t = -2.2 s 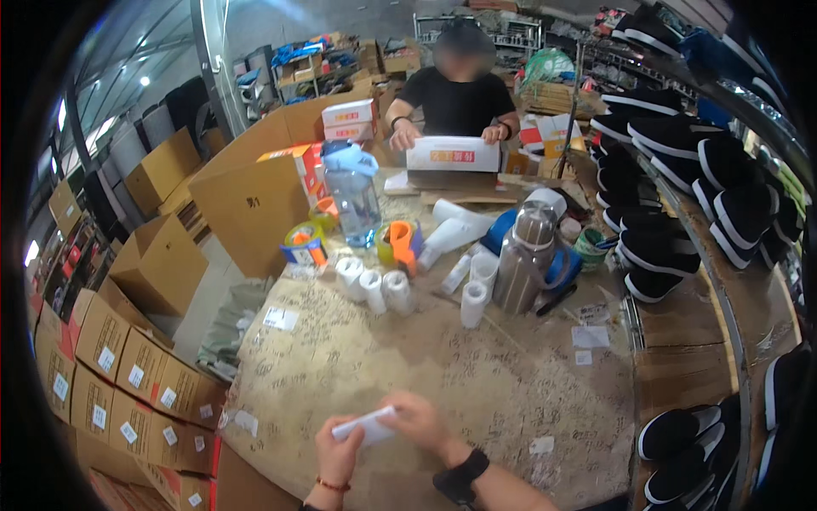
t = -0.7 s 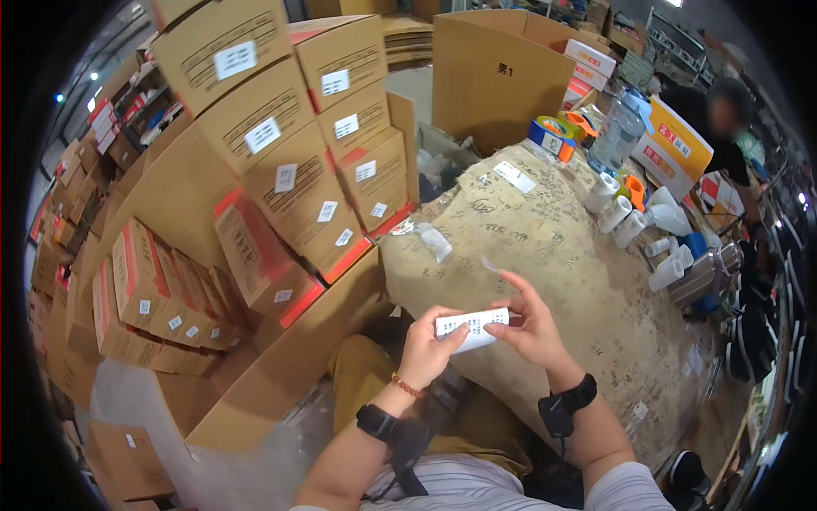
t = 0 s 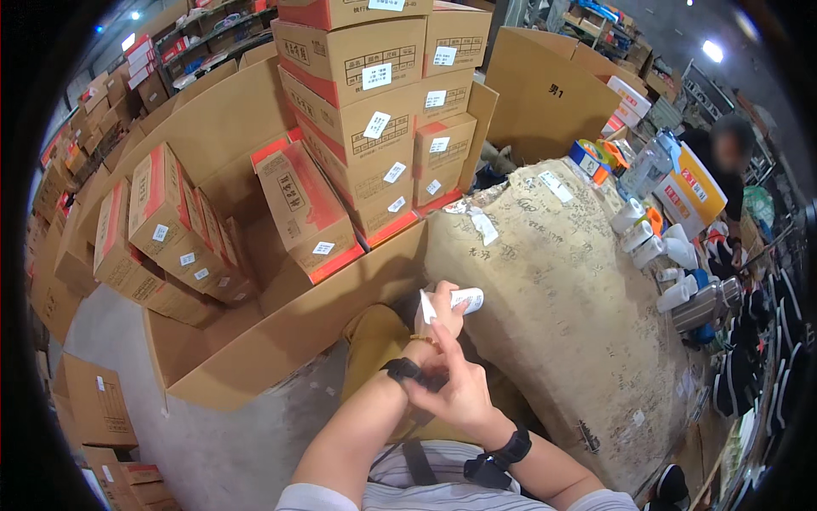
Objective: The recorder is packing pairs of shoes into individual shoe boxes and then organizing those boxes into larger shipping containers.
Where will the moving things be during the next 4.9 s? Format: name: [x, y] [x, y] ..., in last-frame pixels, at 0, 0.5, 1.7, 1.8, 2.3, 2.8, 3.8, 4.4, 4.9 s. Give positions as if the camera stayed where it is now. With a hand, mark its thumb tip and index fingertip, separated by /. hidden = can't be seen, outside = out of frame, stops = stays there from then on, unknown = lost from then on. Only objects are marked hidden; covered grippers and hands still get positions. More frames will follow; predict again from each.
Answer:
white label roll: [460, 301] [484, 276] [493, 328] [507, 332] [466, 294] [507, 307] [661, 263] stops
white label roll: [674, 296] [674, 296] [674, 296] [674, 296] [674, 296] [674, 296] [674, 296] [602, 317] [460, 313]
small white sticker label: [426, 307] [486, 281] [537, 274] [561, 280] [522, 322] hidden hidden hidden hidden
left hand: [465, 302]/[454, 289] [478, 284]/[473, 268] [472, 325]/[469, 319] [495, 328]/[490, 320] [447, 300]/[434, 274] [480, 307]/[489, 296] [520, 342]/[520, 307] [564, 343]/[561, 300] [460, 323]/[444, 279]
right hand: [413, 382]/[439, 319] [442, 367]/[480, 299] [511, 327]/[533, 284] [531, 329]/[555, 291] [529, 323]/[533, 318] [507, 324]/[523, 312] [657, 273]/[667, 267] [615, 328]/[619, 315] [487, 315]/[472, 314]

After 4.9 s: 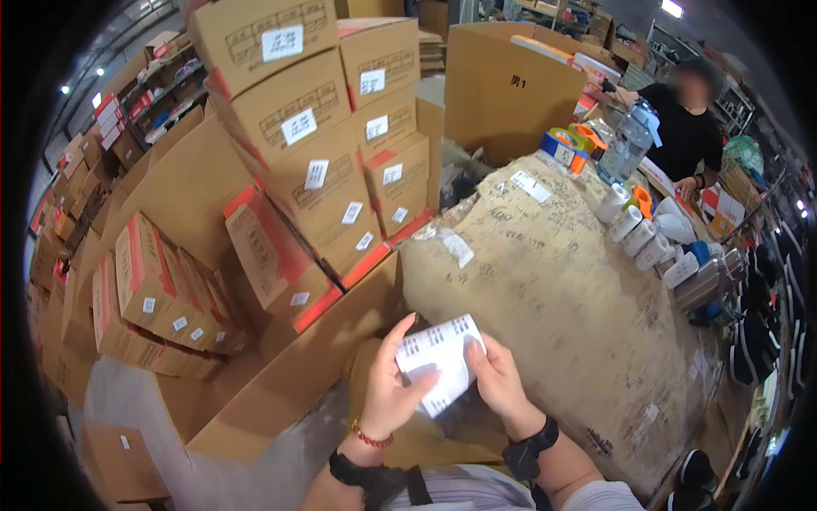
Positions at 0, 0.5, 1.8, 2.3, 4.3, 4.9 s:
white label roll: [438, 350] [429, 354] [387, 359] [331, 356] [267, 344] [214, 314]
small white sticker label: hidden hidden [427, 315] [345, 306] [250, 280] [192, 234]
left hand: [435, 364]/[413, 320] [429, 376]/[417, 345] [405, 377]/[372, 325] [342, 361]/[341, 341] [298, 358]/[295, 335] [257, 331]/[256, 328]
right hand: [465, 348]/[452, 347] [457, 346]/[463, 333] [415, 369]/[432, 315] [358, 345]/[352, 306] [270, 360]/[242, 316] [199, 284]/[195, 240]

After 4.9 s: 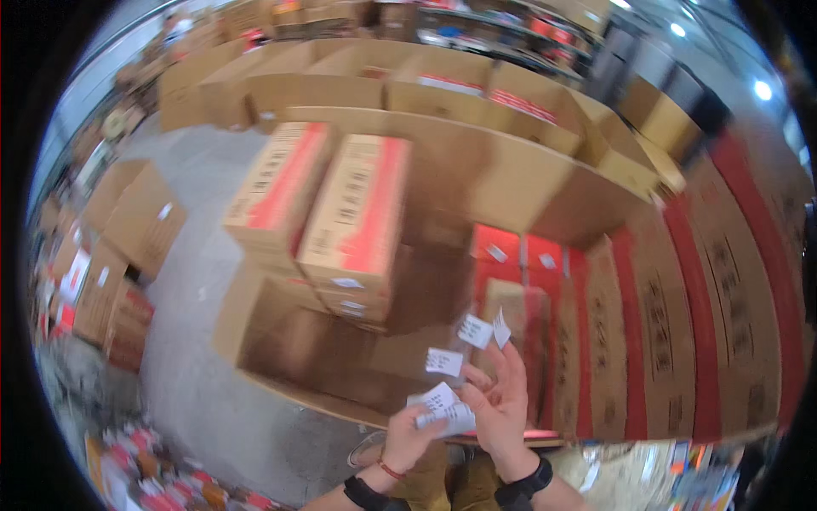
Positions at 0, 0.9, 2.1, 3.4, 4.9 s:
white label roll: [442, 410] [165, 352] [199, 356] [211, 338] [207, 328]
small white sticker label: [502, 328] [260, 290] hidden hidden hidden
left hand: [442, 421]/[440, 410] [205, 377]/[203, 374] [238, 388]/[226, 375] [242, 376]/[233, 369] [217, 354]/[228, 346]
right hand: [465, 390]/[498, 338] [273, 284]/[264, 291] [259, 348]/[255, 342] [252, 362]/[251, 352] [262, 353]/[254, 352]

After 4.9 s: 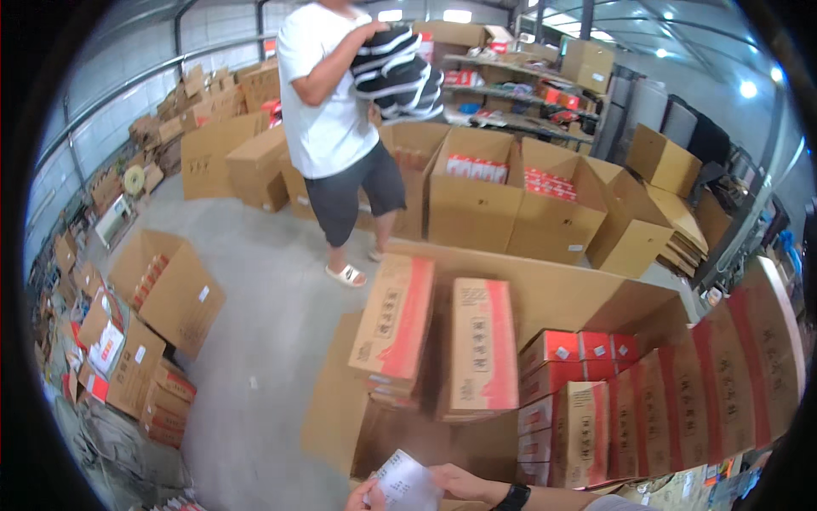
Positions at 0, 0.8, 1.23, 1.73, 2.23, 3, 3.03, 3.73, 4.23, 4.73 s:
white label roll: [402, 480] [685, 498] outside hidden hidden hidden hidden hidden hidden hidden
left hand: [382, 488]/[381, 476] [620, 495]/[622, 486] outside outside outside outside outside outside outside unknown
right hand: [428, 478]/[404, 475] [653, 508]/[656, 507] outside unknown

